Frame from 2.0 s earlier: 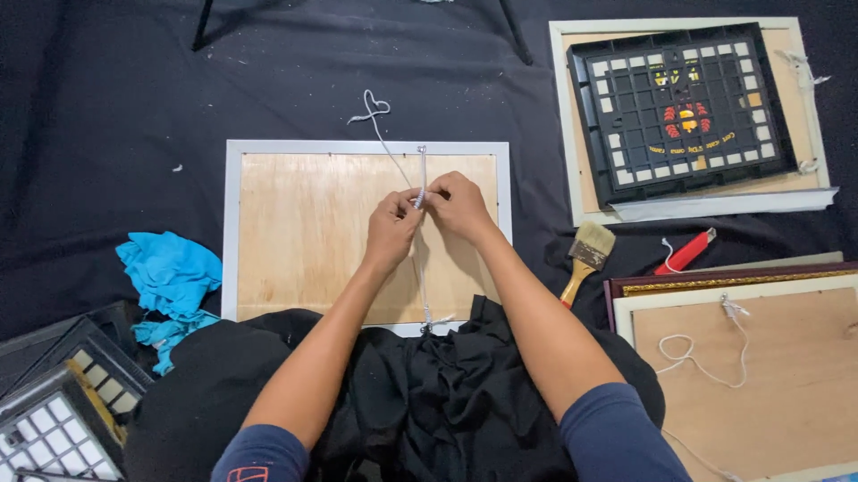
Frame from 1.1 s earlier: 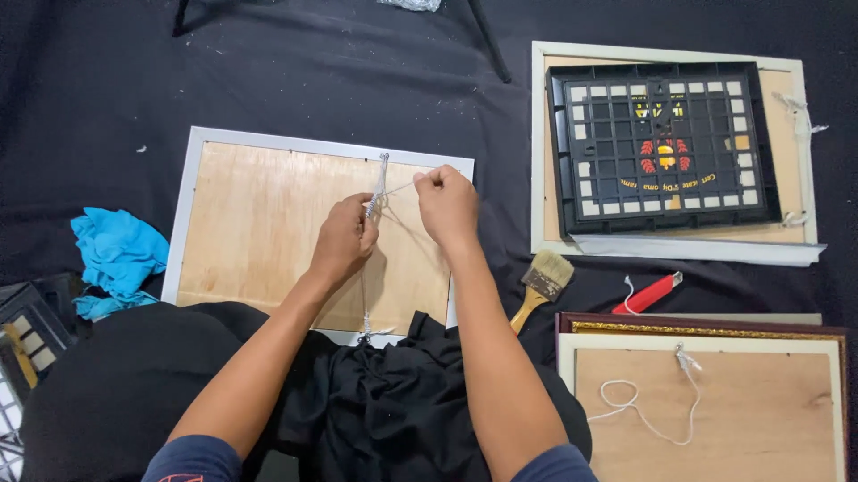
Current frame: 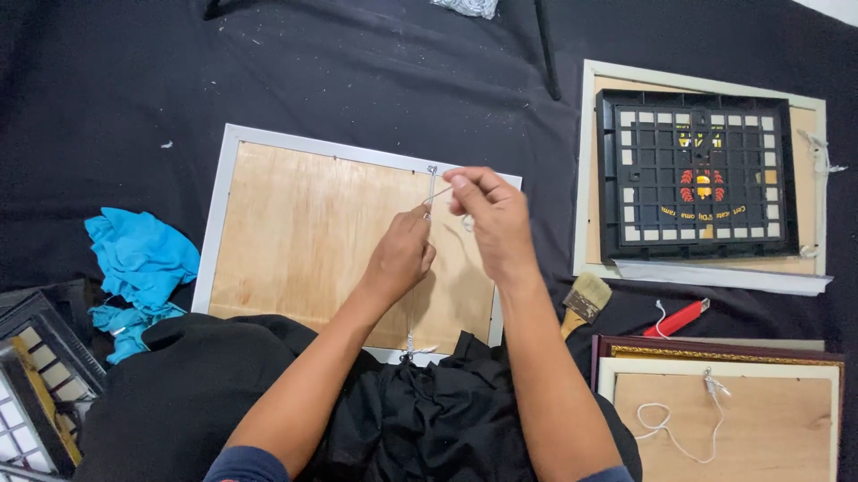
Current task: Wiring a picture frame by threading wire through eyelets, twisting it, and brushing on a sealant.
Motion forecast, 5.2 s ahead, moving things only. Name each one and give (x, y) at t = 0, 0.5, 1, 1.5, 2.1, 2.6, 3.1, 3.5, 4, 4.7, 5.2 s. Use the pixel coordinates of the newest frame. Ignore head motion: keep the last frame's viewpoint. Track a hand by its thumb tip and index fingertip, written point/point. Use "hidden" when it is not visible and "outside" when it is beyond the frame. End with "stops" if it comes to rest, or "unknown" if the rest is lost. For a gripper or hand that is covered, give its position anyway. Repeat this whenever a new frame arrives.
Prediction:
white hanging cord: (428, 208) (429, 226) (456, 249) (432, 243) (427, 229) (424, 237) (426, 214) (416, 226) (426, 226) (419, 230) (415, 219)
left hand: (426, 243)/(427, 228) (427, 240)/(420, 246) (437, 260)/(430, 265) (427, 259)/(418, 264) (424, 249)/(415, 252) (417, 248)/(425, 239) (424, 255)/(426, 244) (417, 247)/(419, 222) (420, 243)/(416, 245) (416, 250)/(412, 249) (418, 250)/(416, 242)
right hand: (457, 180)/(448, 173) (468, 214)/(463, 168) (562, 241)/(547, 227) (484, 239)/(474, 177) (439, 230)/(434, 220) (446, 225)/(443, 233) (432, 184)/(427, 193) (473, 200)/(485, 222) (439, 234)/(437, 215) (459, 194)/(459, 206) (481, 154)/(477, 185)

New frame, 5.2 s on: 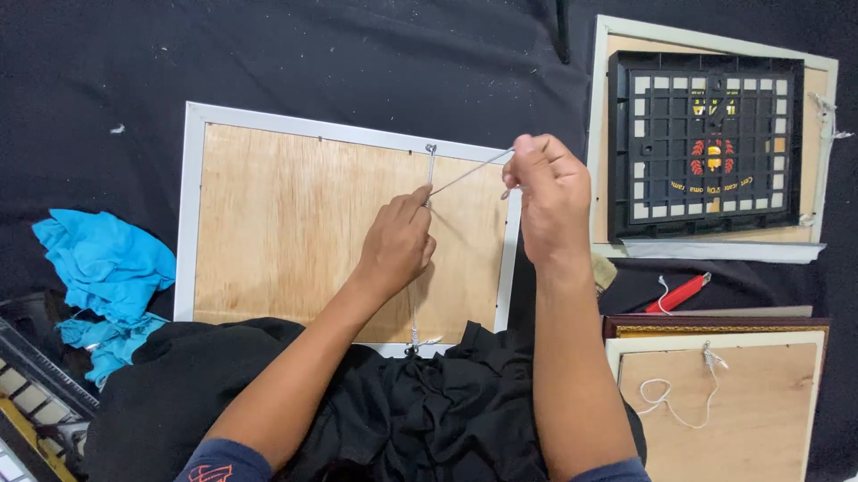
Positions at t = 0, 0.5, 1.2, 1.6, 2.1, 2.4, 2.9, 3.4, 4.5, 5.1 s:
right hand: (525, 135)/(513, 170) (493, 147)/(483, 164) (440, 203)/(439, 190) (458, 184)/(450, 190) (484, 159)/(482, 179) (474, 171)/(494, 92) (441, 196)/(439, 190) (462, 162)/(455, 176) (443, 192)/(437, 184) (490, 150)/(486, 162)

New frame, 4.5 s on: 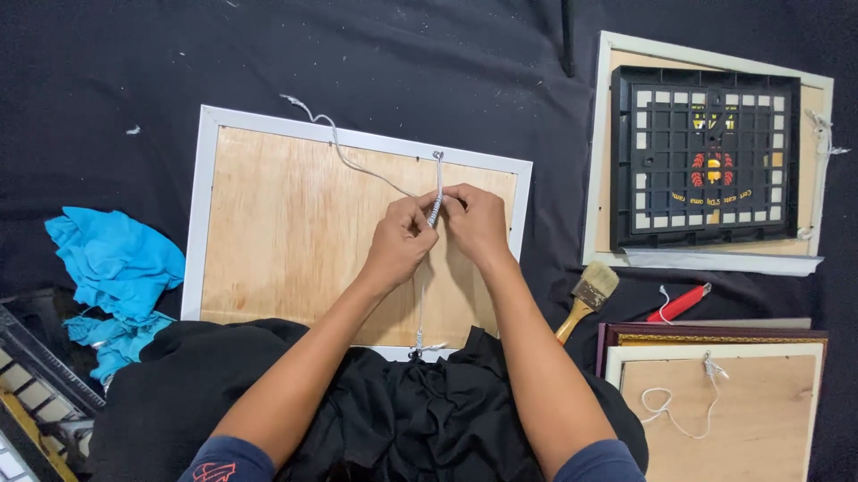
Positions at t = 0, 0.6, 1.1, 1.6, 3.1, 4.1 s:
white hanging cord: (436, 209) (432, 210) (431, 210) (429, 218) (415, 231) (404, 198)
left hand: (432, 236)/(428, 238) (427, 236)/(419, 237) (429, 235)/(416, 235) (426, 242)/(412, 240) (405, 257)/(417, 224) (416, 243)/(418, 230)
right hand: (446, 202)/(440, 194) (492, 161)/(488, 172) (507, 161)/(498, 168) (499, 177)/(497, 177) (474, 192)/(473, 199) (380, 137)/(373, 135)

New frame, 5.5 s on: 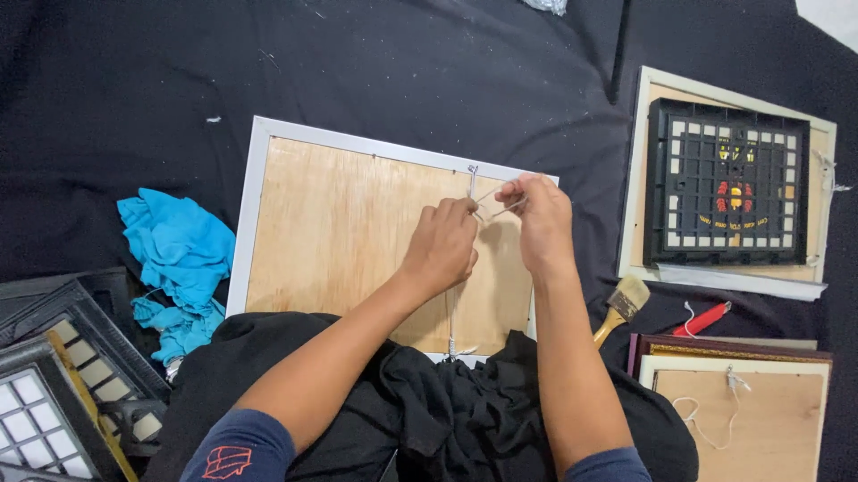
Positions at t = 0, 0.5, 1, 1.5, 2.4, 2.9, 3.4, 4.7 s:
right hand: (525, 177)/(509, 188) (498, 179)/(491, 170) (476, 195)/(470, 195) (477, 195)/(474, 197) (474, 196)/(473, 196) (475, 191)/(486, 183) stops

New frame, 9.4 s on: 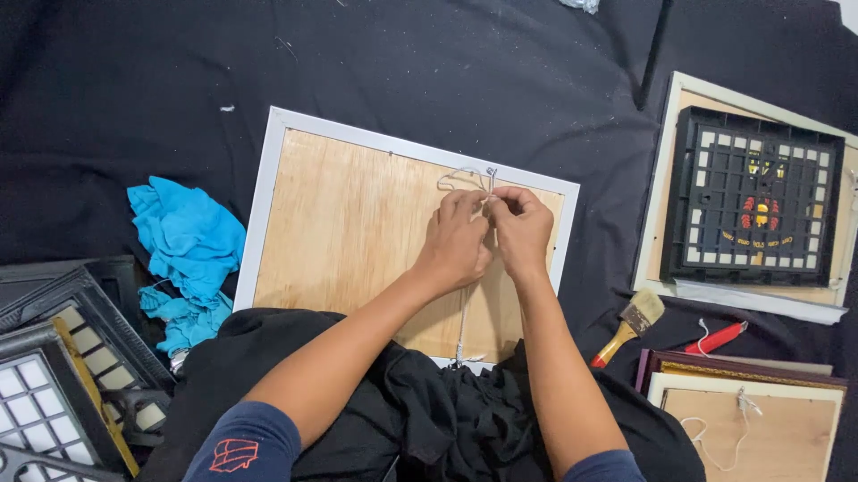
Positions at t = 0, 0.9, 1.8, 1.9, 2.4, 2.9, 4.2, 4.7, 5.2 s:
white picture frame with plywood back: (409, 241) (409, 241) (409, 241) (409, 241) (409, 241) (409, 241) (459, 208) (465, 195) (472, 213)
white hanging cord: (487, 208) (498, 234) (494, 227) (493, 227) (499, 247) (560, 275) stops
left hand: (480, 249)/(478, 239) (482, 248)/(472, 248) (485, 251)/(490, 257) (483, 254)/(487, 262) (493, 286)/(492, 293) (355, 214)/(333, 181) (298, 234)/(264, 220) (292, 224)/(273, 208) (357, 292)/(295, 227)
right hand: (494, 204)/(493, 194) (627, 268)/(624, 256) (488, 235)/(484, 237) (488, 230)/(485, 233) (498, 186)/(488, 202) (589, 325)/(588, 312) (600, 282)/(592, 290) (624, 281)/(629, 276) (598, 318)/(613, 306)

